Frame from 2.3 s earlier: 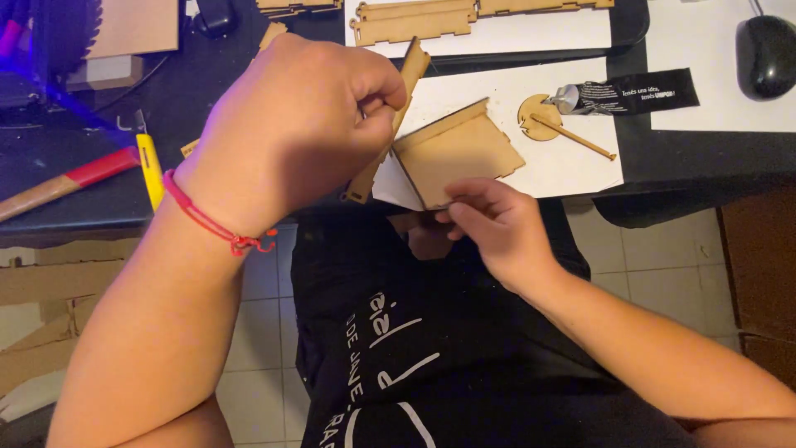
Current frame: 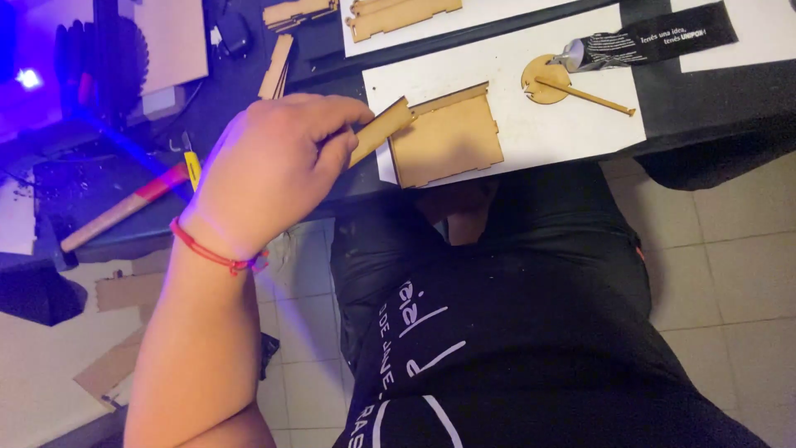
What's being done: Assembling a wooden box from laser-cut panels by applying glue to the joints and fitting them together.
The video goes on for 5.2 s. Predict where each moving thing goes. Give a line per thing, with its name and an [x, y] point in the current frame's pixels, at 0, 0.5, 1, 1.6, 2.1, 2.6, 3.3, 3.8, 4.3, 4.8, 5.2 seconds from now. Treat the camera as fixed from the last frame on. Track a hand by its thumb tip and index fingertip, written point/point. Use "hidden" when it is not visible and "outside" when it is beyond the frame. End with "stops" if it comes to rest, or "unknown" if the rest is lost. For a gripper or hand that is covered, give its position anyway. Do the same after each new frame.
narrow notched wooden strip: [367, 139] [382, 174] [420, 212] [450, 211] [454, 220] [431, 195] [432, 211] [458, 213] [408, 201] [370, 226] [364, 231]
left hand: [343, 141]/[365, 130] [370, 170]/[382, 161] [413, 227]/[413, 209] [438, 229]/[445, 216] [439, 241]/[451, 223] [432, 215]/[435, 200] [414, 217]/[411, 221] [441, 206]/[449, 212] [384, 198]/[385, 210] [340, 229]/[348, 237] [340, 239]/[345, 241]

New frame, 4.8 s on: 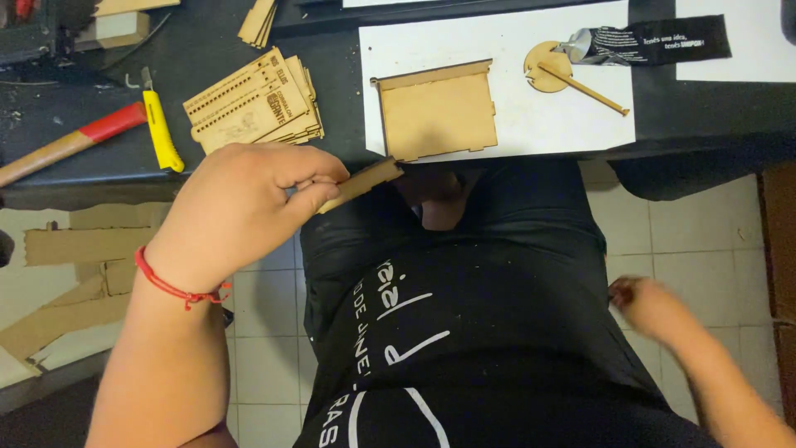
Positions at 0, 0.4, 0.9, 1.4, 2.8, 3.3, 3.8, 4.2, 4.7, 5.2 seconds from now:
narrow notched wooden strip: [356, 185] [349, 190] [392, 160] [315, 67] [158, 240] [220, 216] [210, 189] [212, 144] [220, 139] [216, 145]
plain tabbed wooden panel: hidden hidden hidden hidden hidden hidden [294, 125] [272, 128] [393, 104] [480, 326]
engraved wooden panel with rows of holes: [246, 103] [246, 103] [246, 103] [246, 103] [246, 103] [246, 103] [238, 104] [248, 104] [234, 100] [218, 103]
left hand: [323, 185]/[330, 195] [322, 196]/[326, 199] [367, 170]/[383, 151] [291, 52]/[317, 53] [135, 245]/[151, 232] [196, 217]/[202, 155] [193, 183]/[195, 140] [196, 144]/[200, 128] [201, 141]/[207, 125] [200, 151]/[201, 135]
right hand: [619, 302]/[610, 294] [572, 234]/[590, 244] [527, 218]/[523, 221] [532, 217]/[526, 217] [297, 143]/[263, 77] [296, 124]/[262, 71] [310, 148]/[270, 61] [306, 144]/[259, 59] [465, 124]/[406, 37] [552, 329]/[500, 275]

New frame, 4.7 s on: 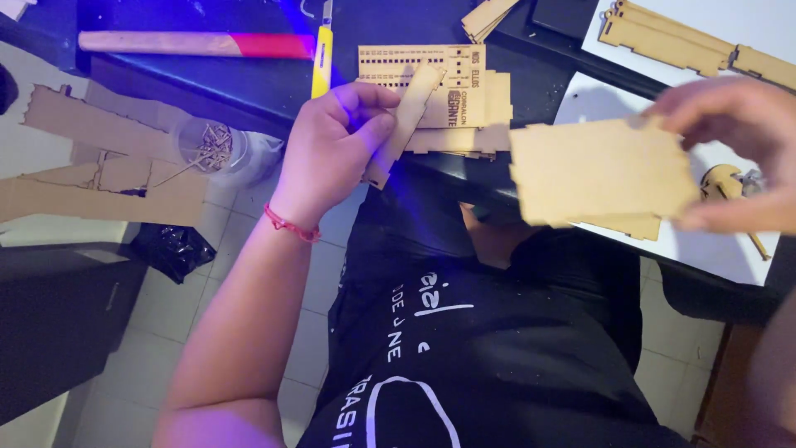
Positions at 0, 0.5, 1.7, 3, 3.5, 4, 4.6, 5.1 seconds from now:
narrow notched wooden strip: [405, 124] [413, 135] [670, 273] [686, 303] [662, 274] [668, 274] [666, 274] [626, 272]
plain tabbed wooden panel: [602, 172] [635, 430] [719, 354] [690, 327] [694, 327] [682, 320] [675, 316] [667, 330]
left hand: [388, 119]/[398, 104] [395, 134]/[402, 118] [645, 280]/[666, 260] [652, 309]/[701, 282] [618, 284]/[657, 260] [629, 287]/[658, 271] [631, 286]/[653, 272] [605, 298]/[640, 275]
right hand: [677, 227]/[667, 123] outside/[678, 393] [698, 376]/[683, 341] [670, 345]/[671, 314] [671, 343]/[675, 303] [663, 339]/[660, 307] [660, 334]/[660, 296] [642, 342]/[631, 320]

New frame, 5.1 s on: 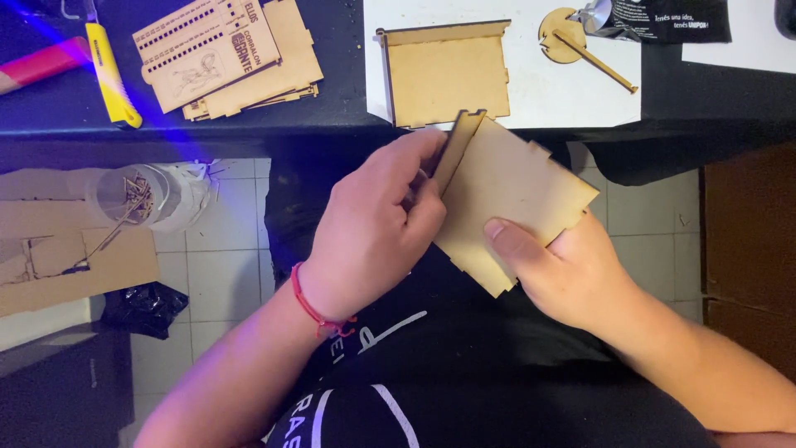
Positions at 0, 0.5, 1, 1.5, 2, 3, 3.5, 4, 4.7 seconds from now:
narrow notched wooden strip: [450, 159] [451, 166] [442, 166] [452, 174] [472, 126] [52, 24] outside outside outside
plain tabbed wooden panel: [507, 203] [503, 215] [497, 208] [506, 218] [520, 170] [110, 56] [107, 4] outside outside
left hand: [421, 193]/[448, 155] [428, 203]/[451, 137] [441, 191]/[465, 129] [443, 197]/[469, 172] [324, 173]/[308, 157] [105, 131]/[124, 142] [77, 54]/[76, 92] outside/[74, 15] [116, 17]/[117, 61]
right hand: [500, 225]/[493, 207] [490, 232]/[473, 205] [487, 228]/[479, 181] [497, 236]/[482, 206] [549, 169]/[523, 138] [335, 210]/[296, 196] [495, 195]/[466, 186] [490, 196]/[462, 184] [499, 199]/[471, 187]

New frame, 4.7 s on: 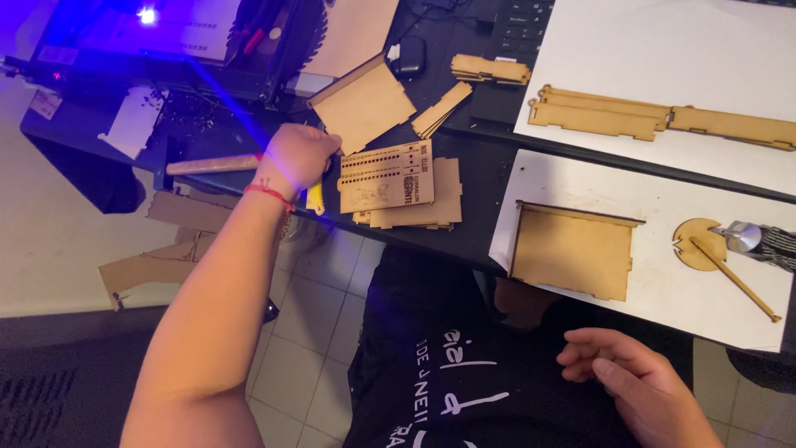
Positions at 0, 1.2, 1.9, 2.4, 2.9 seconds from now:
left hand: [338, 140]/[327, 168] [336, 158]/[319, 186] outside/[668, 427] outside/[478, 399] [421, 334]/[429, 310]
right hand: [596, 363]/[569, 337] [597, 378]/[570, 349] [663, 440]/[682, 359] outside/[445, 375] unknown

